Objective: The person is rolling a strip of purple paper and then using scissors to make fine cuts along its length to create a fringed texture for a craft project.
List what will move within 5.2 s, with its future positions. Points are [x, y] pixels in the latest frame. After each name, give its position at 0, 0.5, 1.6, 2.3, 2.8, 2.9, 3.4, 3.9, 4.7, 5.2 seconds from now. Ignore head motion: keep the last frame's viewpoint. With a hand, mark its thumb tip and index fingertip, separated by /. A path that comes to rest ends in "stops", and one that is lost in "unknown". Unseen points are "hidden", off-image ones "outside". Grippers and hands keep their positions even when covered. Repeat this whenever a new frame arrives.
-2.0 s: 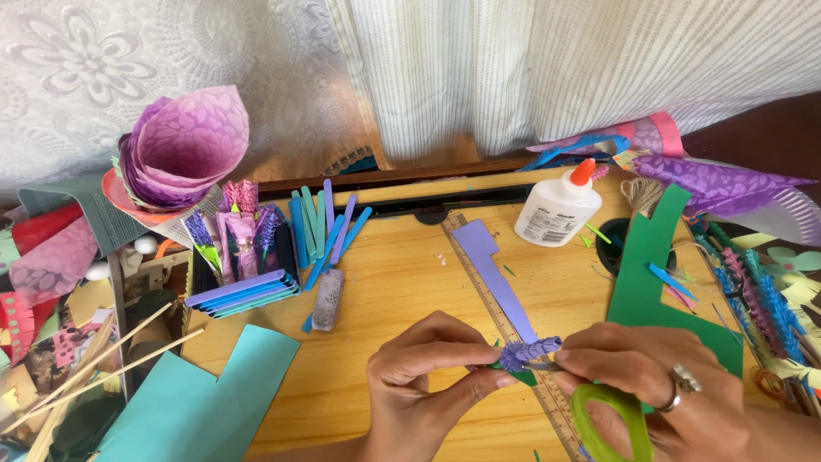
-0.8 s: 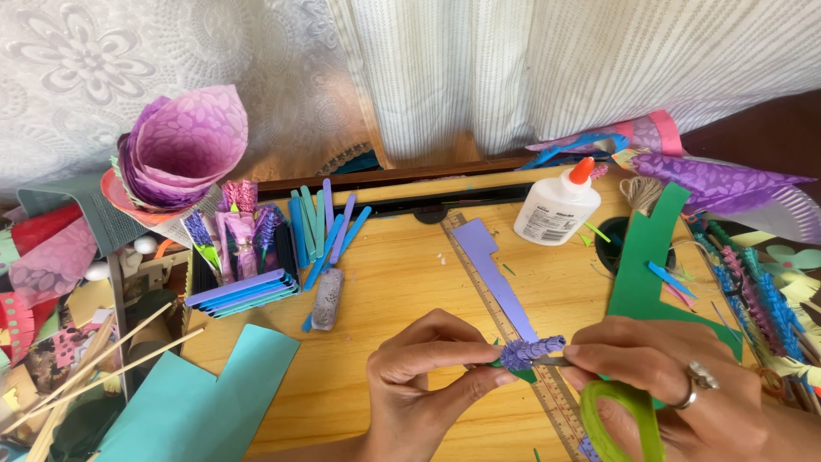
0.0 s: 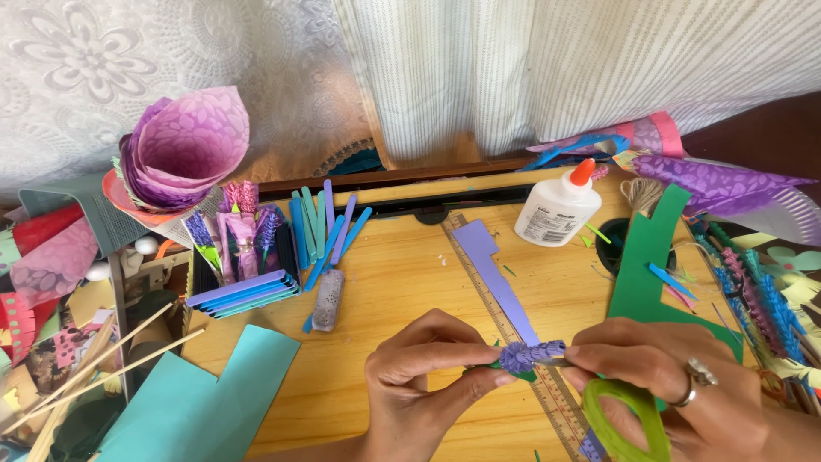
right hand: [583, 380]/[588, 361] [559, 380]/[569, 364] [559, 379]/[575, 366] [563, 380]/[580, 357] [607, 392]/[587, 353] [602, 396]/[584, 350] [606, 400]/[588, 356] [599, 397]/[586, 356] [600, 400]/[585, 353] [587, 384]/[586, 369]

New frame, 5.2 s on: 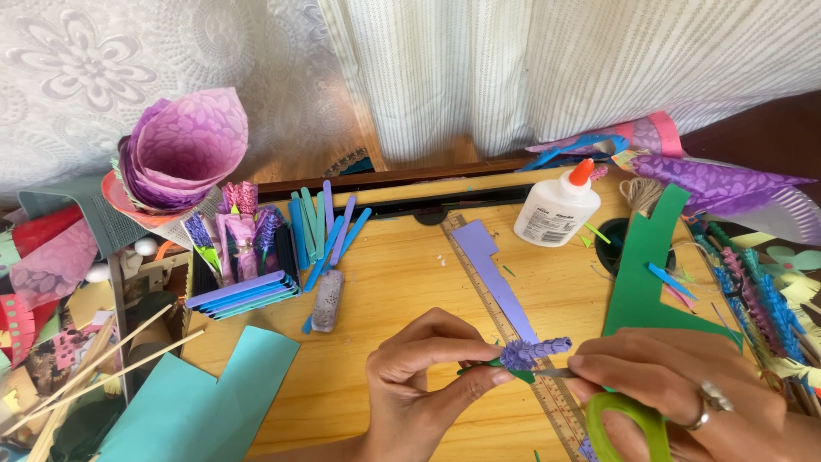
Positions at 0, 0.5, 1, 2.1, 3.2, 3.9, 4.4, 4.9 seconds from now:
scissors with lime green handles: [623, 404] [611, 396] [613, 391] [612, 400] [614, 395] [613, 405] [620, 418] [626, 391]
right hand: [586, 384]/[584, 369] [582, 394]/[579, 356] [590, 395]/[582, 348] [573, 394]/[574, 357] [574, 385]/[577, 358] [568, 389]/[573, 362] [587, 412]/[577, 369] [554, 367]/[576, 361]

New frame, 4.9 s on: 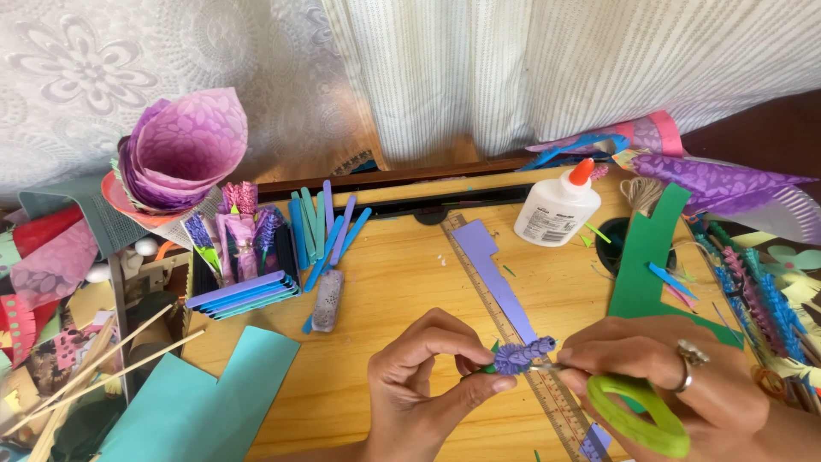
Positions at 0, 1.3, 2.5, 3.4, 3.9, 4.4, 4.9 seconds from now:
purple paper flower with green stem and leaves: [514, 358] [520, 366] [508, 335] [522, 356] [523, 357] [525, 358] [527, 363]
scissors with lime green handles: [626, 391] [614, 408] [636, 390] [633, 387] [629, 398] [634, 392] [623, 403]
left hand: [514, 380]/[489, 363] [521, 392]/[496, 372] [485, 359]/[499, 356] [498, 372]/[505, 372] [499, 374]/[506, 367] [501, 376]/[506, 366] [502, 381]/[509, 370]
right hand: [554, 367]/[576, 361] [565, 426]/[560, 371] [571, 354]/[587, 343] [564, 368]/[582, 355] [558, 369]/[576, 359] [568, 358]/[585, 348] [580, 379]/[580, 363]

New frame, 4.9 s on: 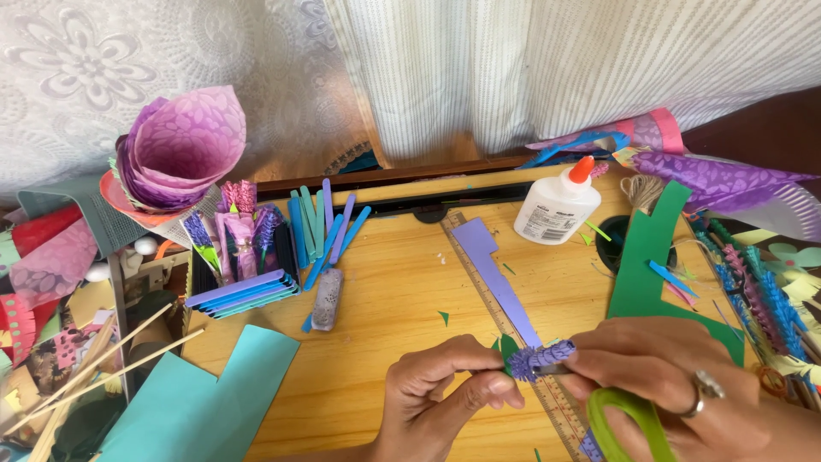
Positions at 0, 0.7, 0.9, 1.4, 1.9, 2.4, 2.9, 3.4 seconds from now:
scissors with lime green handles: [623, 403] [624, 416] [638, 404] [637, 392] [624, 405] [634, 404] [638, 393] [615, 413]
right hand: [580, 379]/[580, 363] [581, 428]/[570, 374] [581, 386]/[587, 351] [567, 364]/[585, 351] [570, 379]/[576, 371] [575, 383]/[585, 358] [563, 361]/[583, 351] [576, 420]/[567, 368]

